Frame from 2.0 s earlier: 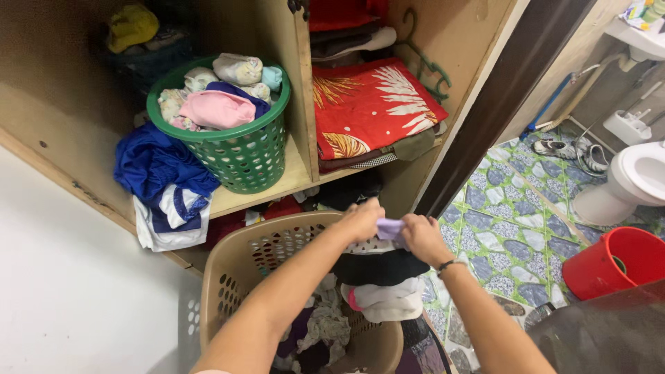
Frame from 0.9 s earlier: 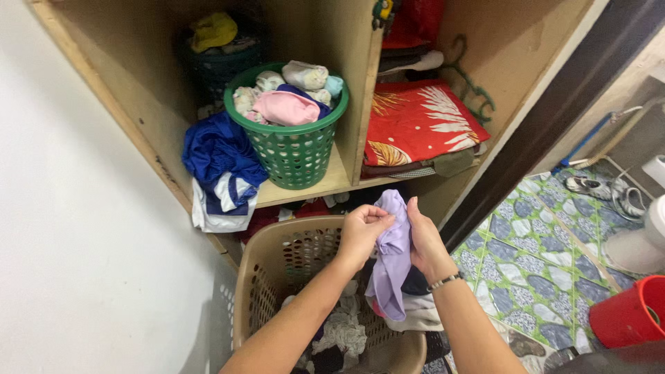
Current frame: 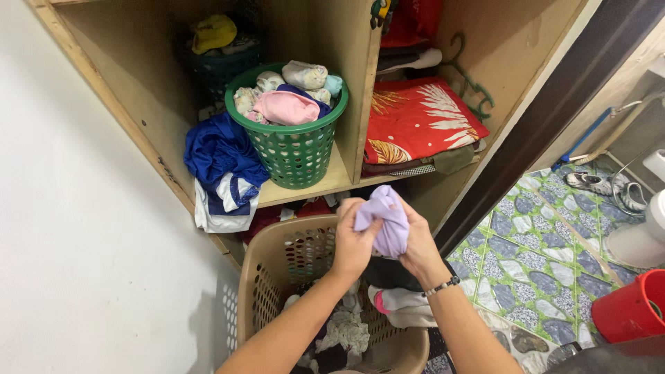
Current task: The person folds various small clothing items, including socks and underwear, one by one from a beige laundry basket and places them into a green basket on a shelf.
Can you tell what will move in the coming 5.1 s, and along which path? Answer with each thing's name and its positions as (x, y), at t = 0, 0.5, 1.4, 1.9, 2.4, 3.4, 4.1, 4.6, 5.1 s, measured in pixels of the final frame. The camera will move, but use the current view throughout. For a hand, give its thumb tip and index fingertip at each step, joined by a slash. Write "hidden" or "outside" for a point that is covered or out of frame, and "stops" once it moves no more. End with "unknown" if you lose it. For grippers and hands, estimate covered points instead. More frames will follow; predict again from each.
lavender underwear: (387, 219) (376, 228) (350, 230) (401, 221) (359, 217) (372, 207) (357, 207) (321, 200) (334, 205)
left hand: (383, 217)/(372, 209) (380, 229)/(377, 209) (346, 211)/(347, 200) (381, 247)/(384, 232) (342, 203)/(336, 198) (359, 224)/(359, 191) (337, 204)/(331, 191) (324, 182)/(302, 160) (337, 191)/(322, 151)
right hand: (395, 207)/(385, 195) (385, 229)/(380, 191) (376, 245)/(373, 238) (417, 212)/(422, 204) (366, 248)/(372, 231) (390, 200)/(399, 200) (378, 208)/(397, 224) (347, 221)/(369, 234) (345, 197)/(337, 192)

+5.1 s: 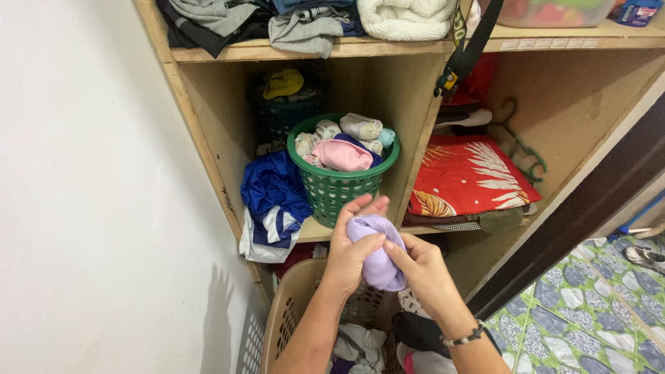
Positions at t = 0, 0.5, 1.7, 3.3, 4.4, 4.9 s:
lavender underwear: (378, 250) (378, 241) (349, 208) (362, 137) stops
white sock: hidden hidden hidden hidden (341, 326) (373, 298)
left hand: (381, 237)/(370, 197) (383, 239)/(373, 216) (318, 166)/(334, 182) (358, 135)/(344, 121) (335, 310)/(334, 311) (348, 311)/(347, 313)
right hand: (387, 243)/(378, 237) (391, 236)/(388, 224) (354, 230)/(354, 199) (387, 228)/(390, 207) (381, 319)/(373, 320) (381, 276)/(373, 268)

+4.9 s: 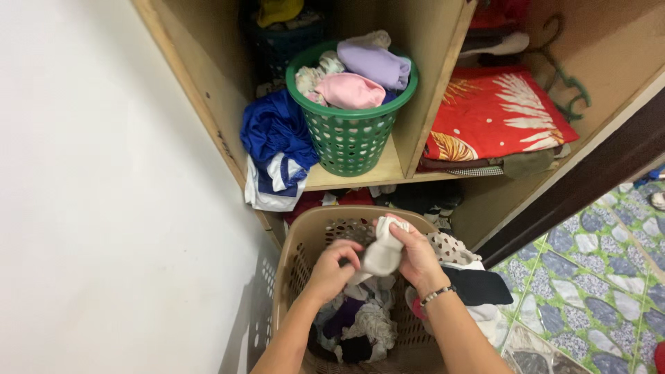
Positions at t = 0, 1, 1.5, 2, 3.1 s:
white sock: (383, 249) (381, 251) (386, 249) (405, 244) (414, 265)
left hand: (356, 262)/(356, 264) (350, 235)/(364, 234) (367, 246)/(374, 238) (393, 254)/(391, 243) (426, 232)/(430, 244)
right hand: (393, 227)/(384, 218) (416, 235)/(397, 237) (405, 244)/(407, 230) (420, 241)/(418, 227) (435, 258)/(421, 238)

